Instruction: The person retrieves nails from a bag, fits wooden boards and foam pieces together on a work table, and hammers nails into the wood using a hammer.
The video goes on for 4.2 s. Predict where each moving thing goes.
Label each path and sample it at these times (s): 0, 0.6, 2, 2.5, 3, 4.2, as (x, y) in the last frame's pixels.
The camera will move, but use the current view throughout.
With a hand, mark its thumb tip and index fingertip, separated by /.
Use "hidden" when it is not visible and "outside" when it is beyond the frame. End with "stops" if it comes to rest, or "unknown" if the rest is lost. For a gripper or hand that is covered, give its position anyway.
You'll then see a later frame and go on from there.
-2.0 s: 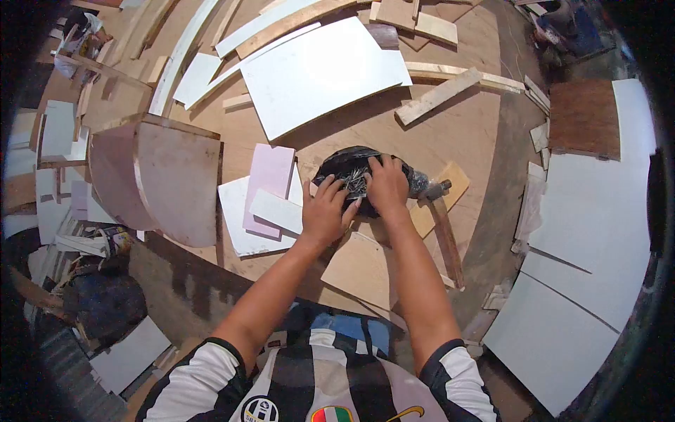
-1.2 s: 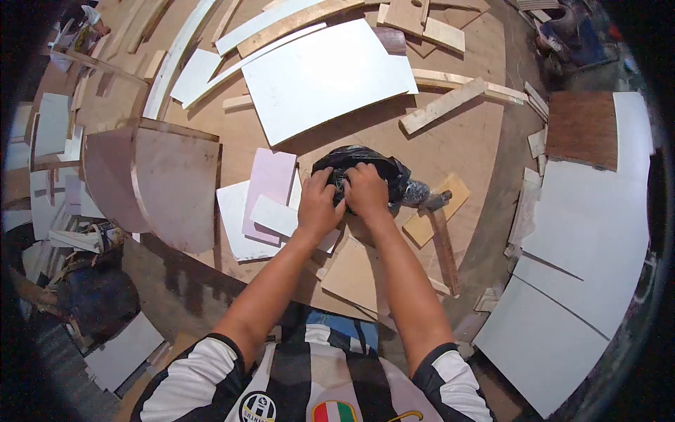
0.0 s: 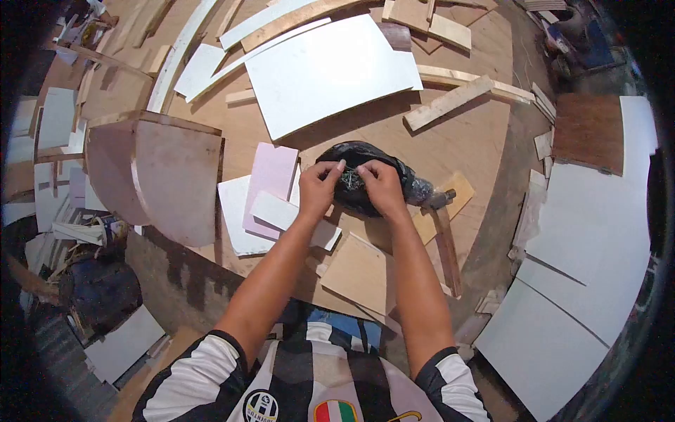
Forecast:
claw hammer with wooden handle: (445, 237) (445, 237) (453, 275) (433, 294) (412, 304) (420, 307)
small metal nail: (355, 170) (376, 199) (399, 266) stops
left hand: (343, 165)/(341, 168) (375, 203)/(374, 202) (400, 274)/(398, 270) (400, 277)/(400, 272) (402, 276)/(400, 271) (393, 278)/(394, 265)
right hand: (359, 170)/(359, 170) (381, 210)/(381, 204) (445, 310)/(456, 295) (422, 328)/(430, 317) (403, 338)/(423, 323) (406, 342)/(424, 330)

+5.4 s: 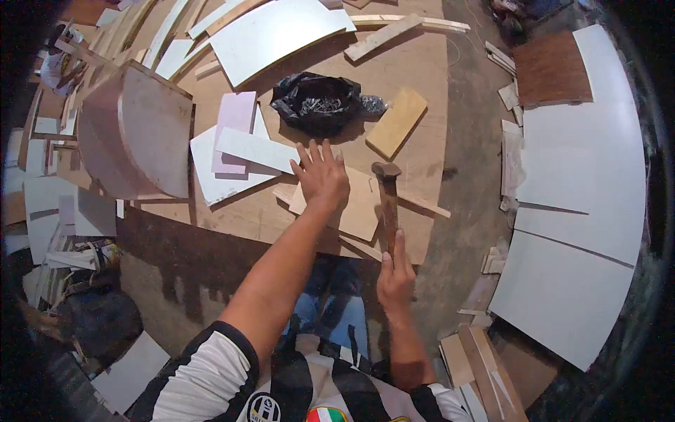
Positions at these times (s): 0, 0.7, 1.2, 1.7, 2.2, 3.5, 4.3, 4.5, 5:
claw hammer with wooden handle: (389, 206) (387, 208) (391, 214) (386, 216) (380, 214) (386, 210) (378, 211) (397, 205) (415, 139)
left hand: (337, 157)/(323, 141) (337, 157)/(323, 142) (337, 157)/(323, 143) (336, 157)/(322, 143) (337, 157)/(322, 144) (336, 156)/(324, 145) (335, 161)/(324, 147) (337, 158)/(327, 144) (324, 191)/(296, 170)
right hand: (387, 256)/(401, 231) (384, 259)/(397, 232) (384, 260)/(400, 238) (384, 259)/(396, 238) (381, 253)/(390, 230) (382, 256)/(397, 231) (378, 252)/(392, 227) (399, 242)/(413, 222) (423, 170)/(437, 151)

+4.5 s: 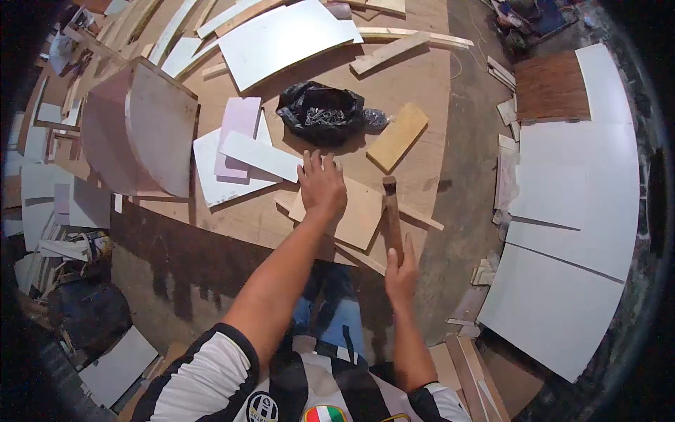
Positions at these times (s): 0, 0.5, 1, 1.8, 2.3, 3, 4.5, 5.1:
claw hammer with wooden handle: (393, 216) (414, 154) (401, 123) (408, 141) (408, 141) (408, 141) (408, 149) (401, 140)
small metal nail: hidden hidden hidden hidden (321, 107) (327, 111) (388, 199) (387, 198)
left hand: (338, 168)/(329, 154) (324, 200)/(298, 178) (322, 139)/(314, 120) (309, 125)/(297, 113) (312, 126)/(300, 113) (326, 120)/(323, 113) (381, 202)/(383, 196) (379, 203)/(381, 196)
right hand: (394, 252)/(408, 233) (420, 184)/(434, 166) (393, 137)/(400, 123) (317, 104)/(318, 99) (322, 105)/(323, 105) (331, 113)/(329, 110) (426, 201)/(437, 189) (411, 181)/(424, 162)

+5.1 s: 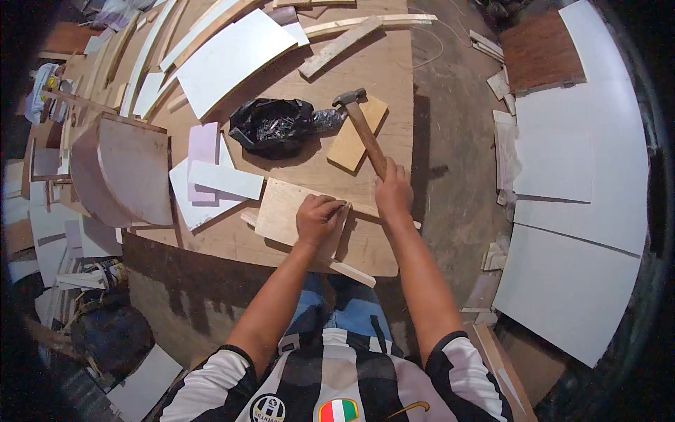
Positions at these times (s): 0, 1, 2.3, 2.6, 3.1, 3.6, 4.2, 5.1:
claw hammer with wooden handle: (366, 137) (385, 227) (379, 241) (381, 239) (377, 240) (367, 239) (380, 228) (373, 225)
left hand: (340, 210)/(340, 202) (345, 209)/(342, 205) (343, 211)/(341, 206) (324, 189)/(315, 173) (320, 181)/(307, 164) stops
right hand: (378, 180)/(389, 158) (391, 269)/(400, 249) (386, 279)/(395, 255) (389, 280)/(400, 255) (380, 279)/(394, 257) (378, 275)/(387, 251) (386, 274)/(398, 246) (386, 271)/(396, 241)

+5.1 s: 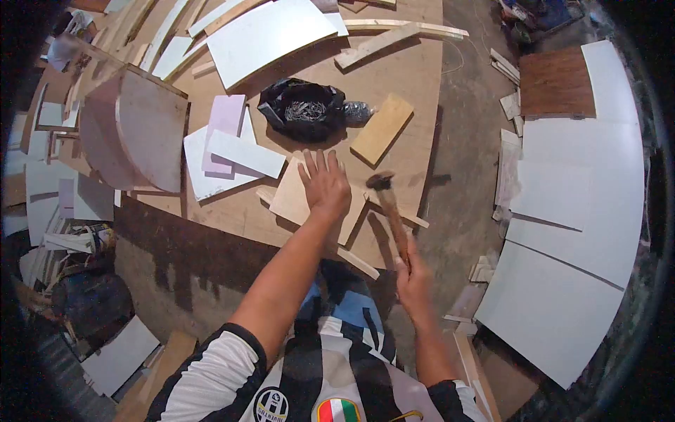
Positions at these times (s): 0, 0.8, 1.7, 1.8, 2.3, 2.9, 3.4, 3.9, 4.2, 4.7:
claw hammer with wooden handle: (393, 216) (382, 229) (385, 224) (385, 225) (397, 213) (383, 148) stops
white-faced plywood board with attached wooden strip: (319, 202) (319, 202) (319, 202) (319, 202) (319, 202) (322, 205) (324, 198) (309, 161) (308, 155) (305, 170)
left hand: (341, 170)/(330, 153) (339, 168)/(330, 152) (339, 167)/(330, 151) (339, 168)/(330, 153) (344, 171)/(337, 156) (340, 210)/(337, 179) (338, 200)/(333, 171) (314, 194)/(320, 170) (309, 198)/(314, 187) (320, 206)/(328, 199)
right hand: (398, 262)/(411, 234) (387, 267)/(398, 244) (386, 263)/(400, 238) (386, 263)/(401, 239) (396, 249)/(411, 231) (393, 171)/(402, 156) (380, 204)/(382, 191) (363, 206)/(362, 187) (353, 208)/(353, 192) (345, 216)/(343, 201)

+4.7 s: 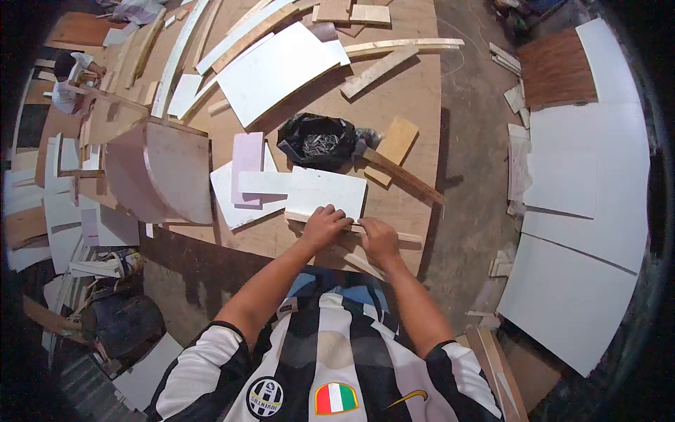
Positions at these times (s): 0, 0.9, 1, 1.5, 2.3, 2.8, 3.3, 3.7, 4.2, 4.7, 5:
white-faced plywood board with attached wooden strip: (326, 196) (329, 198) (329, 198) (328, 198) (322, 212) (305, 236) (274, 270) (256, 279) (268, 240) (267, 211) (268, 206)
left hand: (342, 228)/(349, 221) (331, 235)/(334, 223) (328, 233)/(330, 222) (298, 225)/(290, 210) (280, 227)/(278, 223) (267, 248)/(265, 243) (243, 276)/(241, 270) (231, 288)/(223, 273) (247, 254)/(252, 246) (240, 215)/(252, 210) (240, 206)/(254, 203)
right hand: (364, 234)/(362, 221) (364, 236)/(368, 224) (366, 237)/(369, 223) (383, 236)/(383, 227) (390, 233)/(396, 226) (368, 256)/(375, 245) (338, 294)/(343, 285) (324, 315)/(326, 309) (320, 289)/(322, 281) (299, 274)/(304, 265) (288, 276)/(300, 265)

